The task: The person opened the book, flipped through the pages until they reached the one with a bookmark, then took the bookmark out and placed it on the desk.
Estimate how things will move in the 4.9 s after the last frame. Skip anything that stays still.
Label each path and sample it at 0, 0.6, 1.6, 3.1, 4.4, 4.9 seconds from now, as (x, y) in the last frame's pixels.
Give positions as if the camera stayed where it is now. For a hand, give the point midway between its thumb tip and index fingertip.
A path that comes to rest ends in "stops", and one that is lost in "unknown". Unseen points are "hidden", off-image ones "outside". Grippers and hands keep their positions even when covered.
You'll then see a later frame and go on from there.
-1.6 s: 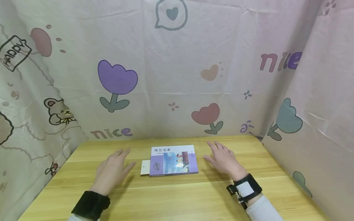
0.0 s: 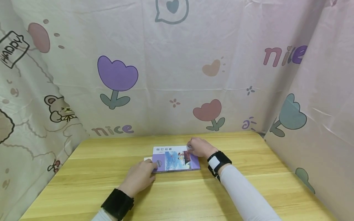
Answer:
purple and white paperback book: (175, 159) (176, 159) (177, 166) (179, 175) stops
left hand: (151, 176) (151, 174) (156, 169) (164, 180) (167, 180) (165, 187)
right hand: (184, 152) (184, 153) (193, 167) (191, 187) (190, 175) (190, 174)

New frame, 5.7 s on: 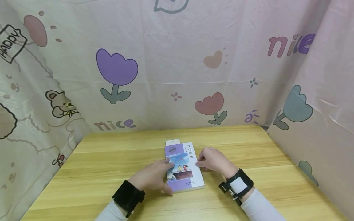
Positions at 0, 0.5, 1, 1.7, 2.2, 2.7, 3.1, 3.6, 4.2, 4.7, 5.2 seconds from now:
purple and white paperback book: (183, 167) (183, 167) (183, 166) (182, 167) (181, 168) (181, 169) (179, 167) (175, 167) stops
right hand: (195, 168) (195, 166) (195, 161) (184, 157) (177, 160) (171, 164) (169, 167) (169, 172) (171, 172) (175, 170) (181, 168)

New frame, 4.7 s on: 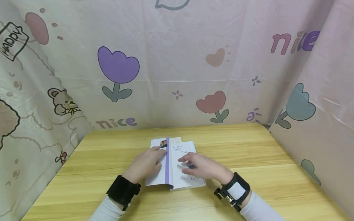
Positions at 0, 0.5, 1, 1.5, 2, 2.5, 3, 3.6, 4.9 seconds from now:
right hand: (177, 168) (183, 166) (189, 163) (193, 165) (193, 165) (193, 164) (192, 159) (193, 161) (192, 152)

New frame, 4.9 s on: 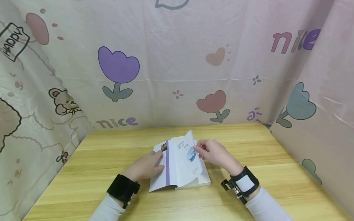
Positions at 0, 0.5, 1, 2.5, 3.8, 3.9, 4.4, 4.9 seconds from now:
left hand: (159, 163) (158, 161) (156, 159) (157, 146) (158, 157) (158, 158) (162, 161) (162, 164)
right hand: (192, 152) (183, 153) (178, 158) (169, 170) (167, 180) (167, 180) (168, 178) (179, 166)

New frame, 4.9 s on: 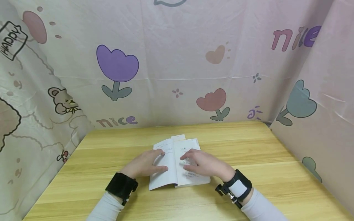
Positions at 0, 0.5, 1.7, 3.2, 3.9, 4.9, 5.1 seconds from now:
right hand: (179, 165) (192, 158) (197, 160) (195, 152) (190, 148) (181, 154) (179, 154)

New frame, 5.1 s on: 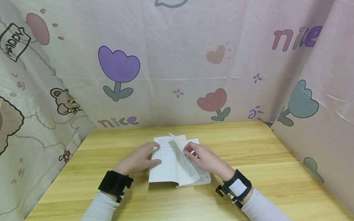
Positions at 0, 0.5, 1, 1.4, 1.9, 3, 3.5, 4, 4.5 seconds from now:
left hand: (156, 156) (156, 155) (156, 151) (156, 152) (157, 152) (161, 155) (160, 160) (161, 162) (161, 164)
right hand: (180, 154) (176, 155) (174, 155) (172, 157) (172, 162) (167, 170) (168, 176) (169, 176) (172, 172)

